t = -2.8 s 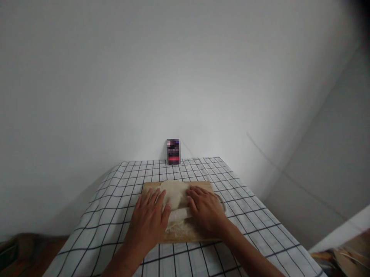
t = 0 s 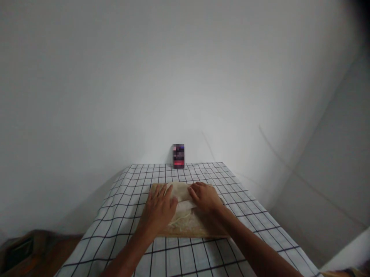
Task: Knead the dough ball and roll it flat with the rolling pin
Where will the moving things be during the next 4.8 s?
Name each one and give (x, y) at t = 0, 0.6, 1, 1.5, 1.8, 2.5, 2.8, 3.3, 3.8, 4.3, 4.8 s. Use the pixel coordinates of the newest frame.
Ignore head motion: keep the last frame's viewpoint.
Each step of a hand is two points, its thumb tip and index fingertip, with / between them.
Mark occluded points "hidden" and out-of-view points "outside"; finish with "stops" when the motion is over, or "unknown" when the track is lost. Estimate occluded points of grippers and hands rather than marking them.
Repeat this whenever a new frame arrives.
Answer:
pale wooden rolling pin: (184, 205) (182, 200) (184, 205) (183, 203) (182, 198) (185, 210) (183, 202) (182, 200) (185, 208) (182, 198) (184, 202)
left hand: (174, 198)/(172, 188) (170, 191)/(171, 185) (173, 198)/(173, 187) (173, 193)/(172, 185) (173, 186)/(170, 180) (175, 203)/(173, 192) (174, 195)/(173, 187) (172, 188)/(171, 182) (174, 202)/(176, 192) (172, 187)/(172, 181) (172, 193)/(172, 185)
right hand: (189, 188)/(191, 194) (186, 181)/(188, 185) (191, 192)/(191, 194) (190, 188)/(192, 191) (188, 183)/(189, 184) (193, 199)/(194, 200) (191, 189)/(193, 193) (188, 183)/(190, 186) (193, 196)/(194, 199) (188, 182)/(191, 188) (191, 188)/(192, 192)

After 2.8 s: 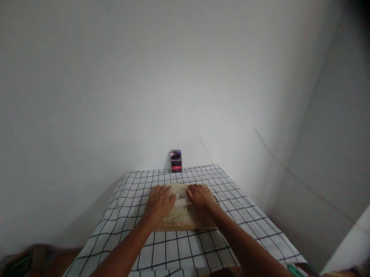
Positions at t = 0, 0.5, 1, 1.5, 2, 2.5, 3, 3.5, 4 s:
left hand: (172, 195)/(171, 188) (171, 189)/(170, 184) (172, 201)/(174, 193) (170, 188)/(170, 183) (171, 193)/(171, 187) (172, 202)/(173, 196) (170, 181)/(169, 185) (171, 188)/(169, 186) (173, 195)/(171, 189)
right hand: (188, 189)/(190, 193) (185, 184)/(187, 187) (189, 195)/(190, 198) (185, 183)/(188, 188) (187, 188)/(189, 193) (189, 196)/(190, 199) (184, 181)/(188, 187) (186, 187)/(189, 191) (187, 193)/(189, 197)

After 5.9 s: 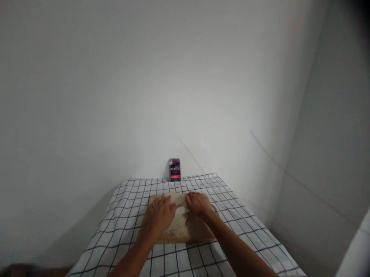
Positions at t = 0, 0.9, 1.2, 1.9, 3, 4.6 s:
pale wooden rolling pin: (181, 210) (175, 200) (175, 201) (175, 203) (176, 205) (176, 208)
left hand: (174, 204)/(173, 200) (170, 182)/(166, 189) (168, 188)/(166, 192) (169, 192)/(165, 192) (168, 192)/(167, 196) unknown
right hand: (187, 196)/(188, 200) (182, 185)/(185, 186) (182, 185)/(184, 187) (183, 189)/(185, 190) (183, 190)/(186, 191) (183, 194)/(187, 197)

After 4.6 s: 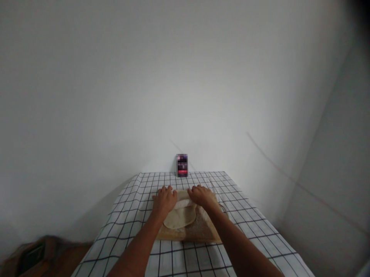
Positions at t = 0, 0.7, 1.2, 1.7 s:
pale wooden rolling pin: (183, 203) (184, 207) (186, 214) (187, 213)
right hand: (190, 190)/(193, 193) (194, 196)/(195, 197) (196, 204)/(195, 200) (196, 204)/(195, 205)

